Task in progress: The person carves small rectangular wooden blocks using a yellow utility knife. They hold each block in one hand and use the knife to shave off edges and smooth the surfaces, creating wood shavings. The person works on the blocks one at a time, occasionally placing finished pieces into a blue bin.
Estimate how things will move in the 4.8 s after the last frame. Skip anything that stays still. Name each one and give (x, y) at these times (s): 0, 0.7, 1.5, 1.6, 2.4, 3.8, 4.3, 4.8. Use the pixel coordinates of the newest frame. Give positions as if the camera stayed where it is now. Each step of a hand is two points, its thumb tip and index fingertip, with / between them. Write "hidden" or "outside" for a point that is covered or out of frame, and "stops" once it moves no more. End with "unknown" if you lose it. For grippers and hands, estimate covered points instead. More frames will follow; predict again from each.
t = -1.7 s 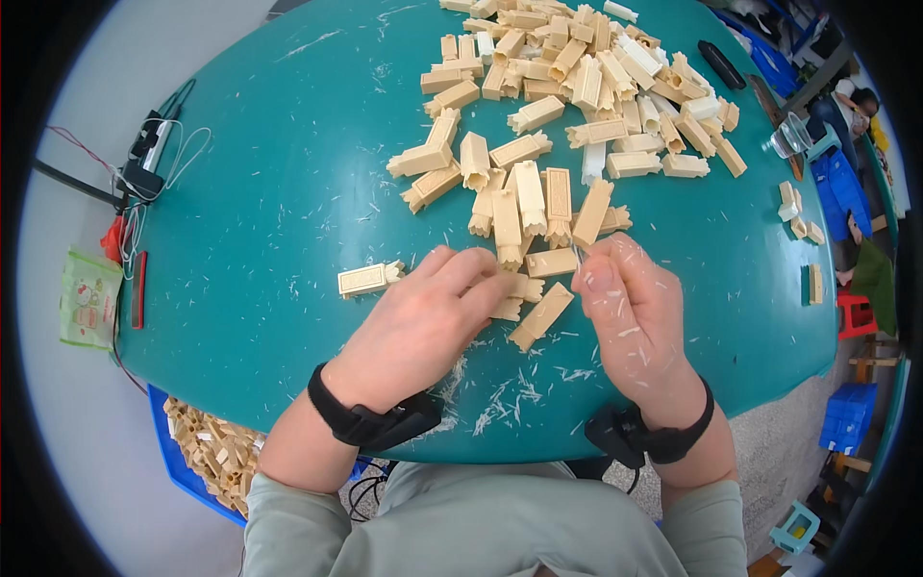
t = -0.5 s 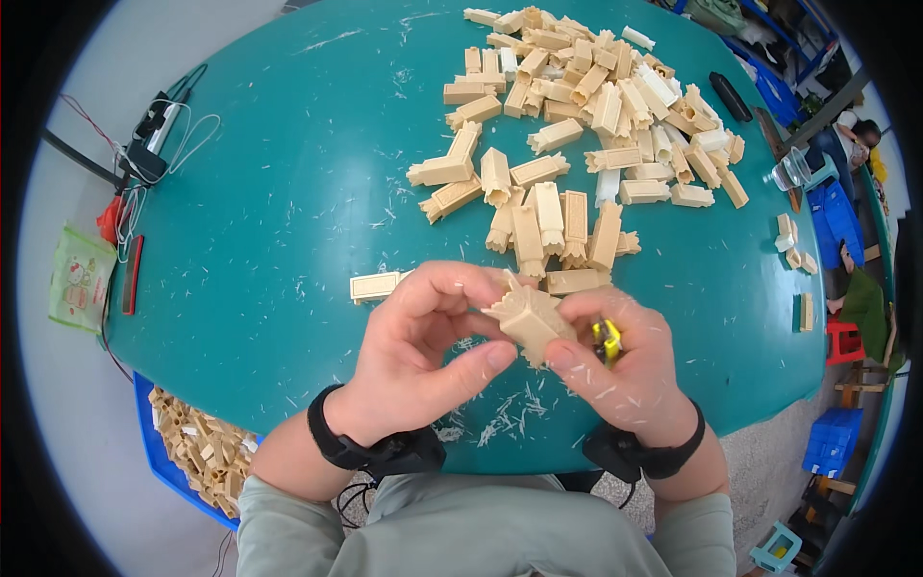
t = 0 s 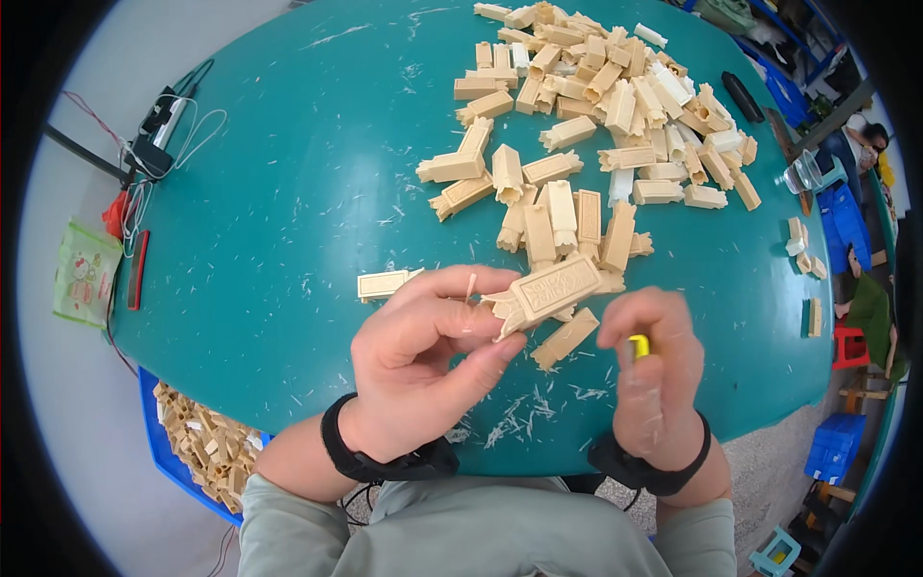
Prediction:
yellow utility knife: (637, 346) (581, 357) (663, 310) (666, 323) (587, 357) (588, 351) (610, 350) (591, 358)
beige carved rectangular block: (545, 293) (544, 283) (566, 313) (573, 297) (487, 341) (493, 350) (505, 375) (503, 374)
left hand: (508, 343)/(497, 325) (514, 354)/(503, 340) (526, 364)/(508, 333) (519, 335)/(504, 293) (515, 368)/(484, 312) (519, 378)/(492, 325) (525, 412)/(507, 349) (525, 426)/(515, 375)
right hand: (585, 359)/(609, 333) (533, 374)/(572, 356) (602, 308)/(609, 286) (594, 317)/(609, 286) (544, 377)/(571, 357) (542, 366)/(583, 350) (567, 368)/(599, 351) (549, 364)/(588, 350)

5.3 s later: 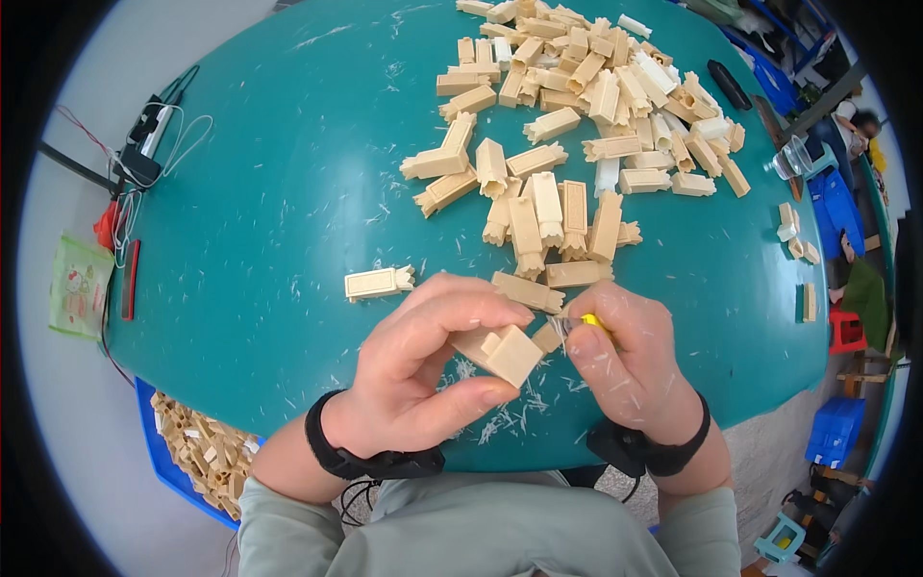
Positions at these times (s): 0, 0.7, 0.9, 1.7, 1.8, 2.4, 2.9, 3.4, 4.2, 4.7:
yellow utility knife: (590, 322) (581, 351) (577, 356) (590, 319) (583, 328) (578, 331) (600, 318) (603, 335) (632, 295) (625, 302)
beige carved rectangular block: (498, 351) (487, 351) (493, 349) (496, 328) (492, 327) (499, 333) (467, 301) (525, 348) (446, 300) (406, 275)
left hand: (515, 399)/(510, 311) (511, 389)/(499, 314) (511, 394)/(496, 311) (498, 370)/(511, 280) (502, 361)/(498, 288) (502, 346)/(490, 324) (480, 313)/(452, 251) (504, 361)/(518, 265) (465, 298)/(483, 269) (523, 343)/(526, 255)
right hand: (556, 338)/(579, 333) (536, 380)/(569, 350) (532, 389)/(567, 355) (553, 339)/(578, 334) (546, 344)/(571, 340) (535, 339)/(568, 339) (546, 329)/(570, 318) (547, 349)/(562, 325) (584, 287)/(592, 286) (573, 300)/(588, 292)

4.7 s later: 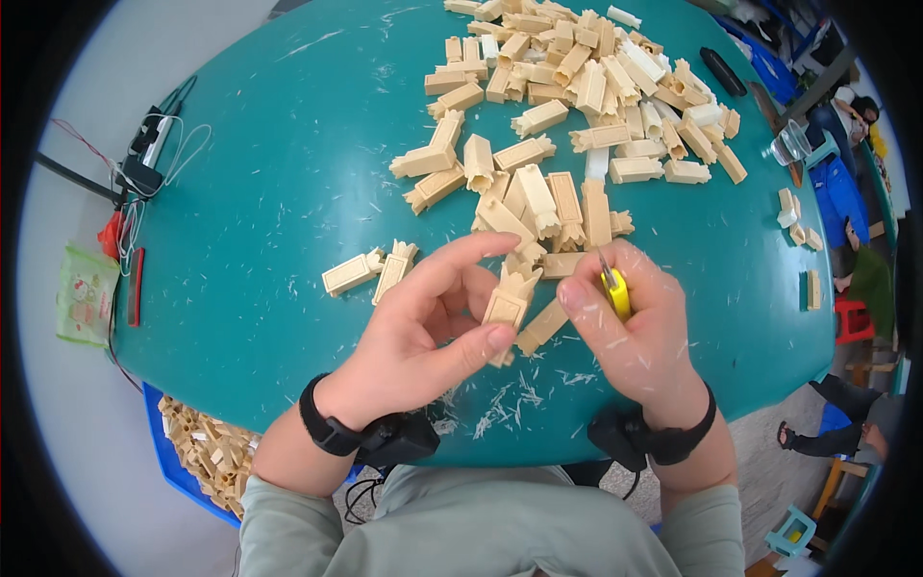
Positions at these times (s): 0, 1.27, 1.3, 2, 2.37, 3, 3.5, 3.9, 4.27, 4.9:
yellow utility knife: (616, 291) (608, 317) (609, 317) (614, 320) (566, 343) (559, 341) (562, 333) (568, 323) (536, 272) (536, 264)
beige carved rectangular block: (511, 300) (519, 294) (519, 294) (524, 288) (518, 274) (509, 266) (504, 266) (495, 265) (462, 286) hidden
left hand: (511, 335)/(512, 246) (484, 338)/(479, 310) (484, 341)/(480, 314) (485, 350)/(476, 326) (498, 346)/(484, 327) (494, 342)/(480, 324) (489, 337)/(477, 325) (481, 330)/(465, 324) (447, 328)/(431, 315) (426, 281)/(432, 260)
right hand: (561, 291)/(578, 283) (538, 337)/(569, 266) (539, 335)/(570, 263) (563, 339)/(594, 272) (518, 363)/(551, 336) (514, 360)/(547, 341) (516, 344)/(555, 326) (524, 337)/(554, 314) (506, 278)/(525, 255) (487, 271)/(507, 239)

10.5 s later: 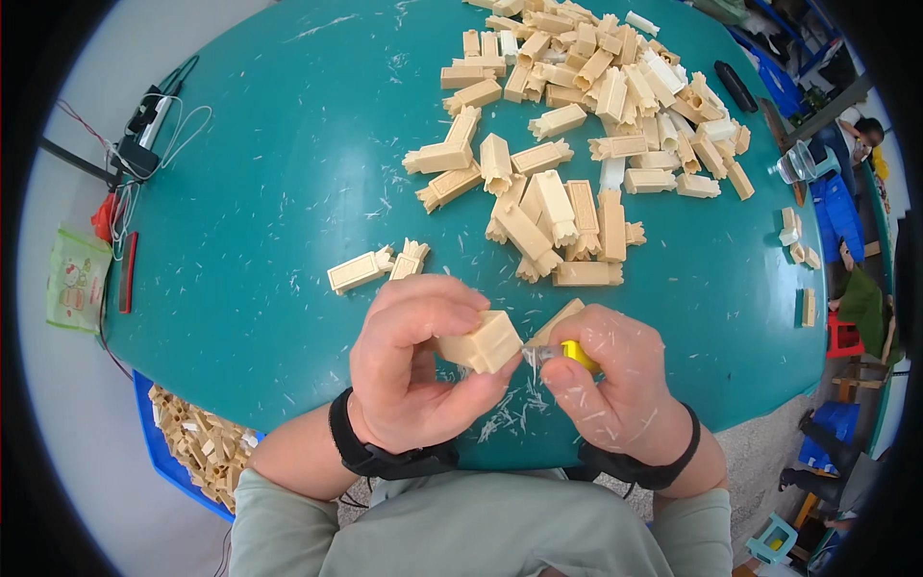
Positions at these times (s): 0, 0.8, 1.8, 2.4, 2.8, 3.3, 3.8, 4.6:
yellow utility knife: (575, 353) (584, 315) (582, 359) (588, 335) (584, 321) (580, 334) (592, 317) (620, 337)
beige carved rectangular block: (480, 342) (538, 428) (491, 342) (500, 345) (492, 323) (490, 331) (485, 337) (502, 316)
left hand: (505, 360)/(469, 316) (537, 425)/(541, 392) (513, 387)/(492, 307) (515, 395)/(500, 333) (504, 368)/(515, 296) (497, 337)/(489, 318) (501, 354)/(488, 316) (504, 331)/(481, 271)
right hand: (532, 370)/(559, 354) (547, 324)/(573, 324) (541, 389)/(565, 361) (547, 346)/(578, 331) (565, 329)/(576, 338) (542, 340)/(566, 344) (553, 317)/(576, 322) (563, 344)/(571, 318)

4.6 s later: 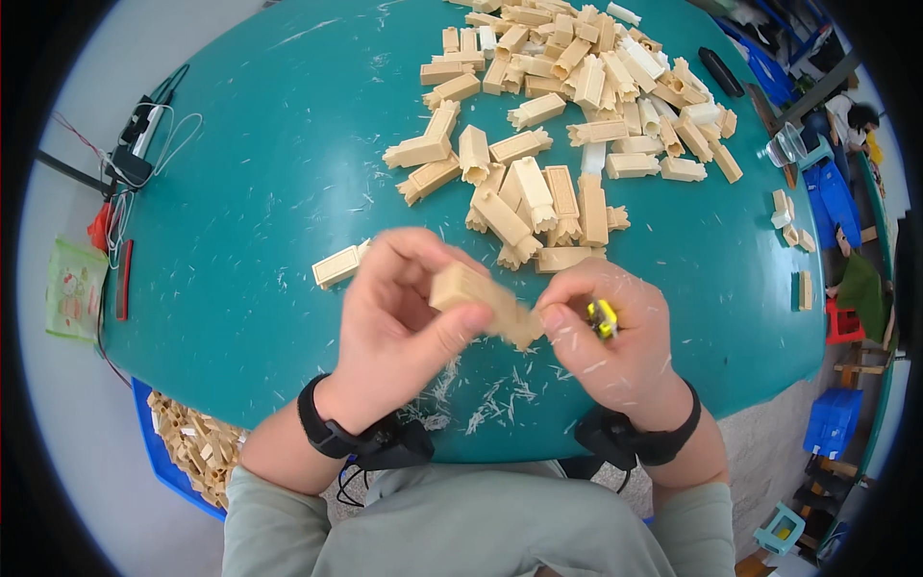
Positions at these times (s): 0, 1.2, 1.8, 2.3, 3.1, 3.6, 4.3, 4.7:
yellow utility knife: (603, 319) (624, 274) (640, 271) (646, 377) (695, 366) (609, 275) (550, 317) (549, 315)
beige carved rectangular block: (485, 304) hidden (425, 280) hidden hidden hidden hidden hidden
beige carved rectangular block: (531, 326) (531, 326) hidden hidden (621, 454) (495, 296) (442, 291) (446, 291)
left hand: (481, 314)/(456, 255) (490, 330)/(505, 288) (545, 291)/(543, 247) (453, 304)/(429, 189) (596, 449)/(611, 335) (512, 334)/(500, 266) (475, 320)/(433, 264) (478, 322)/(436, 268)
right hand: (543, 327)/(550, 300) (572, 262)/(579, 257) (630, 217)/(624, 220) (612, 314)/(601, 307) (652, 346)/(637, 317) (550, 275)/(553, 258) (506, 329)/(538, 318) (504, 328)/(541, 317)

